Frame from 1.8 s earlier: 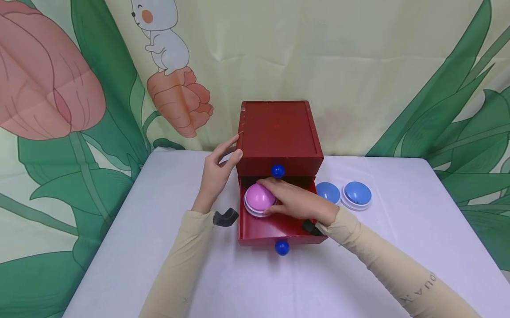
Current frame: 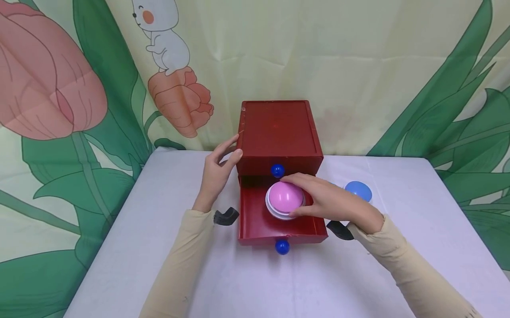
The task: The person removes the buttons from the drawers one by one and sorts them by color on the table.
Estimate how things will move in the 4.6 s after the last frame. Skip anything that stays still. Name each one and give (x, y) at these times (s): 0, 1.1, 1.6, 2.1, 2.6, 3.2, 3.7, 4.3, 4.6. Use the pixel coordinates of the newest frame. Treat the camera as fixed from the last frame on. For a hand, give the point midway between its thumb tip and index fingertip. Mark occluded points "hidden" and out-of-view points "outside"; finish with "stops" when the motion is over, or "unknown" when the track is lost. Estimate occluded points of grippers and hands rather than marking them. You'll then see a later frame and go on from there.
pink button with white base: (284, 200) (320, 196) (330, 195) (339, 197) (344, 201) (342, 209) (340, 215) (338, 220) (337, 224)
right hand: (288, 201) (325, 197) (336, 196) (345, 199) (350, 203) (348, 209) (345, 214) (342, 220) (340, 224)

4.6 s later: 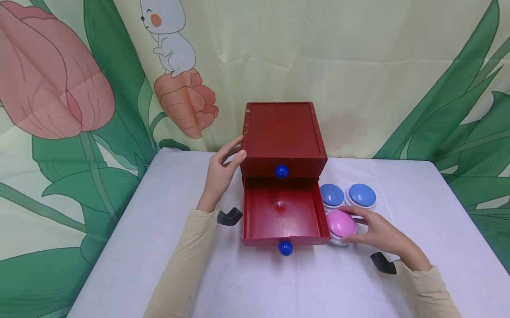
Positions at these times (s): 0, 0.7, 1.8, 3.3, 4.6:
right hand: (343, 226) (340, 227) (342, 225) (334, 221) (316, 246)

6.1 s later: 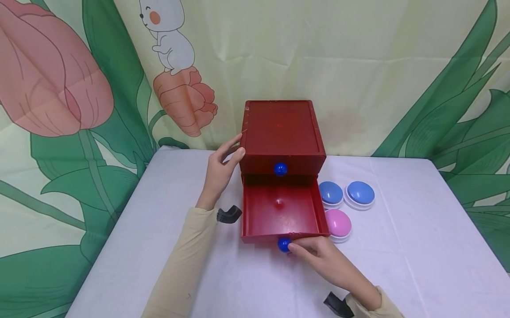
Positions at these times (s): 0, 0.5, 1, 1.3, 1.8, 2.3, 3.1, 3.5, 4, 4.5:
red drawer with blue knob: (284, 212) (283, 212) (283, 211) (282, 209) (282, 204) (282, 201) (279, 197) (279, 193) (279, 190) (279, 187)
right hand: (289, 251) (286, 251) (285, 250) (284, 247) (283, 236) (283, 229) (279, 222) (279, 213) (279, 203) (278, 193)

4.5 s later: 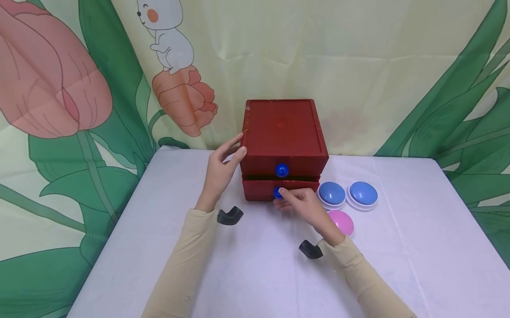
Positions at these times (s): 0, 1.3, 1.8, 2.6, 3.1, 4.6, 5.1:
red drawer with blue knob: hidden (277, 196) (277, 196) (277, 196) (277, 197) (278, 208) (278, 210)
right hand: (279, 194) (284, 191) (287, 196) (279, 202) (279, 205) (279, 228) (279, 234)

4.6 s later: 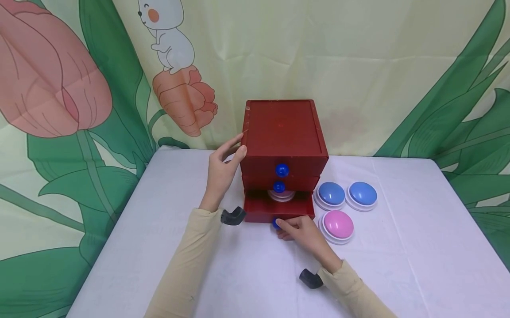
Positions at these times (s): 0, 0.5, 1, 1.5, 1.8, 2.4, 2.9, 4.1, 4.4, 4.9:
red drawer with blue knob: (278, 208) (279, 210) (278, 214) (279, 217) (279, 218) (279, 221) stops
right hand: (279, 228) (279, 234) (279, 240) (279, 246) (279, 248) (279, 255) (279, 258) (286, 257) (288, 254) (294, 240)

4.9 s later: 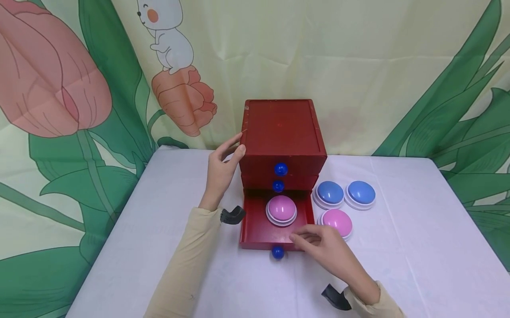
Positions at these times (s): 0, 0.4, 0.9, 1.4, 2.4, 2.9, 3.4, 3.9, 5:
pink button with white base: (281, 210) (281, 210) (281, 210) (281, 210) (283, 207) (284, 207) (284, 208) (285, 208) (297, 209)
right hand: (293, 238) (295, 225) (293, 213) (287, 210) (287, 210) (285, 210) (283, 211) (283, 210) (301, 211)

